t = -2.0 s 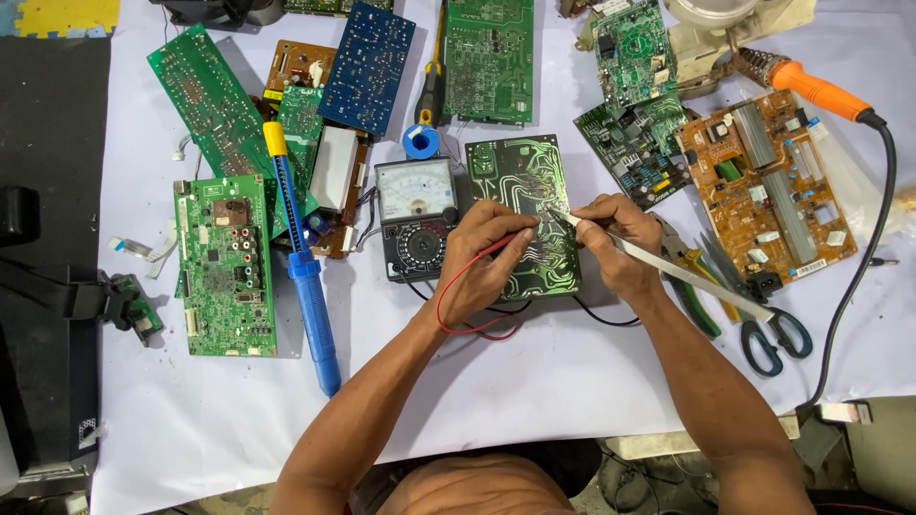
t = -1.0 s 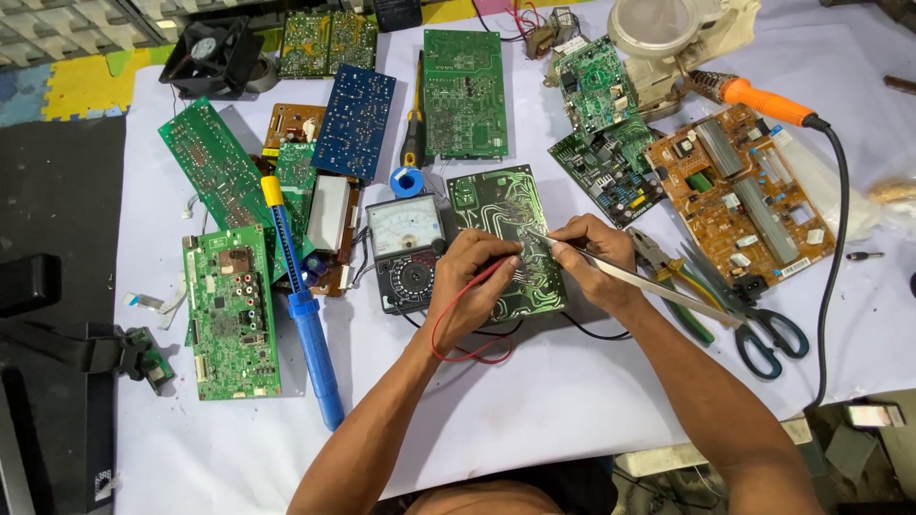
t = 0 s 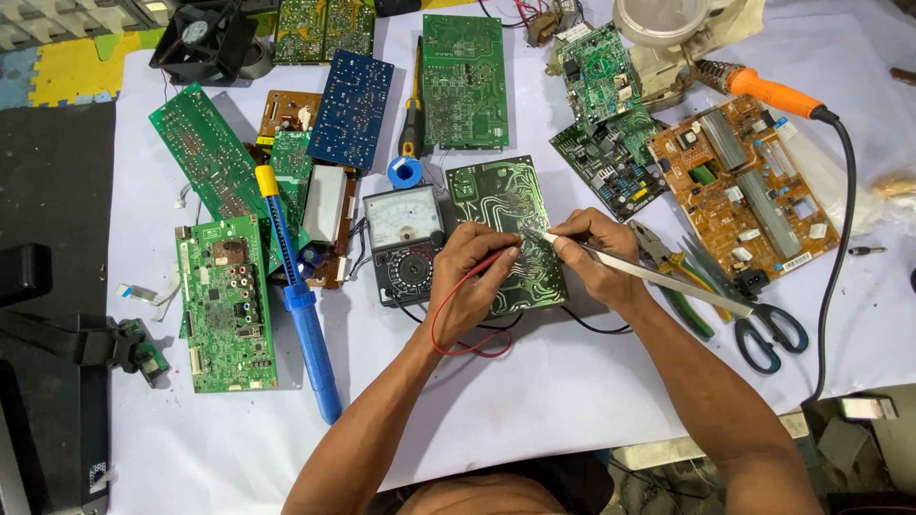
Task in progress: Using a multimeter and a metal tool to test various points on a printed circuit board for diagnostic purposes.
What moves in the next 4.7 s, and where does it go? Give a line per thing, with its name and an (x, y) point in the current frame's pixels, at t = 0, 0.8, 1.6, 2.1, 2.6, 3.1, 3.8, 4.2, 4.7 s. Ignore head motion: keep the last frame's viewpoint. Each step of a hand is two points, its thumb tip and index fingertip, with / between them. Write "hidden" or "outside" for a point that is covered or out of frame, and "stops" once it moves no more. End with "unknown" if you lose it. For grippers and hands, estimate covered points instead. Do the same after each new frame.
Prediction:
long flat metal tool: (643, 272) (649, 270) (648, 235) (632, 249) (628, 249) (637, 248) (647, 244) (639, 241) (645, 246)
red multimeter probe: (490, 259) (491, 263) (499, 234) (491, 236) (488, 233) (497, 235) stops
black multimeter probe: (578, 239) (577, 249) (576, 199) (575, 209) (573, 210) (575, 215) stops
left hand: (515, 253)/(520, 239) (514, 256)/(519, 244) (517, 222)/(516, 212) (510, 222)/(512, 210) (507, 220)/(507, 208) (514, 226)/(510, 209) (506, 227)/(508, 214) stops
right hand: (559, 240)/(555, 239) (561, 253)/(559, 252) (553, 202)/(550, 196) (553, 211)/(549, 207) (552, 213)/(552, 205) (552, 215)/(552, 212) (561, 221)/(557, 214) stops

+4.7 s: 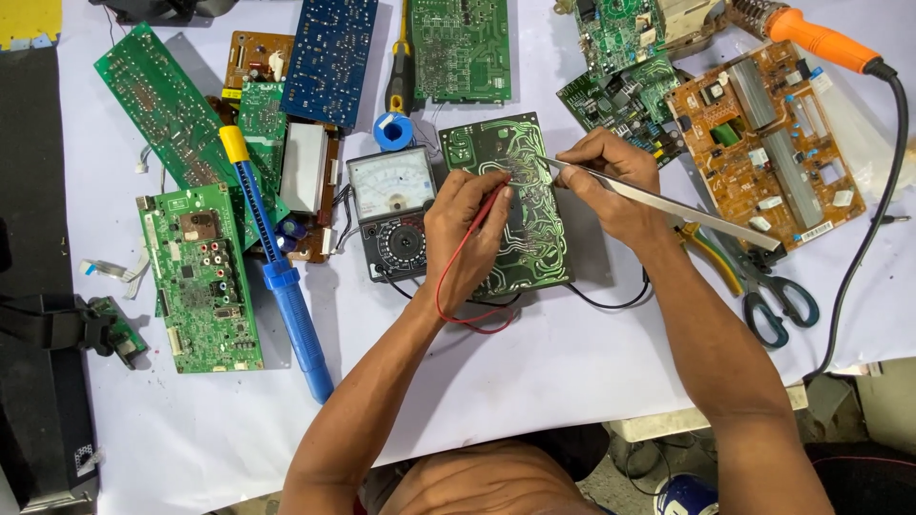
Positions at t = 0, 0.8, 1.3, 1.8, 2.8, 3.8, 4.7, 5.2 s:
long flat metal tool: (663, 203) (671, 201) (661, 207) (651, 209) (648, 214) (650, 214) (628, 199) (623, 210)
black multimeter probe: (590, 164) (594, 178) (588, 175) (579, 181) (578, 183) (580, 172) (578, 154) (573, 164)
right hand: (567, 171)/(563, 163) (566, 183)/(563, 175) (565, 183)/(563, 174) (554, 187)/(555, 181) (556, 186)/(554, 181) (560, 178)/(554, 171) (554, 151)/(548, 144) (547, 160)/(548, 149)

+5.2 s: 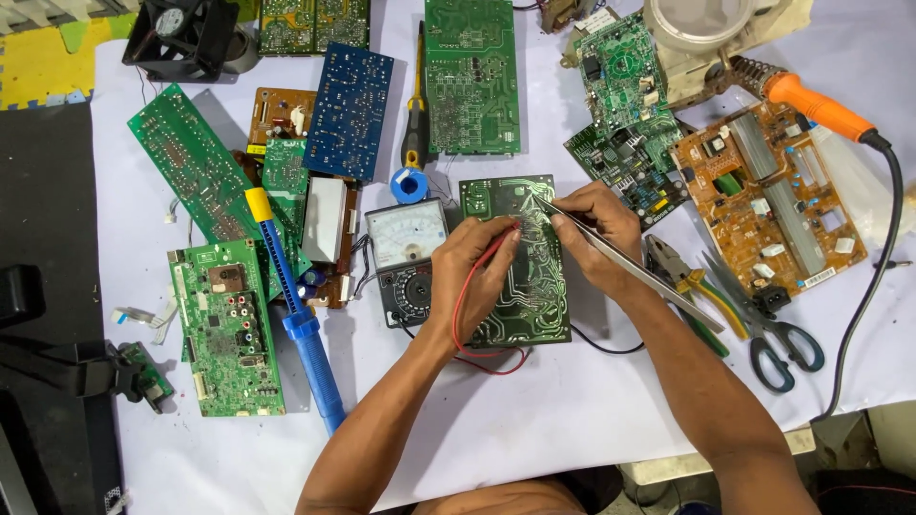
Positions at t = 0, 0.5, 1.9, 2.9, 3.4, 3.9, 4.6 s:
right hand: (557, 215)/(557, 204) (539, 216)/(540, 209) (549, 216)/(548, 213) (558, 220)/(558, 221) stops

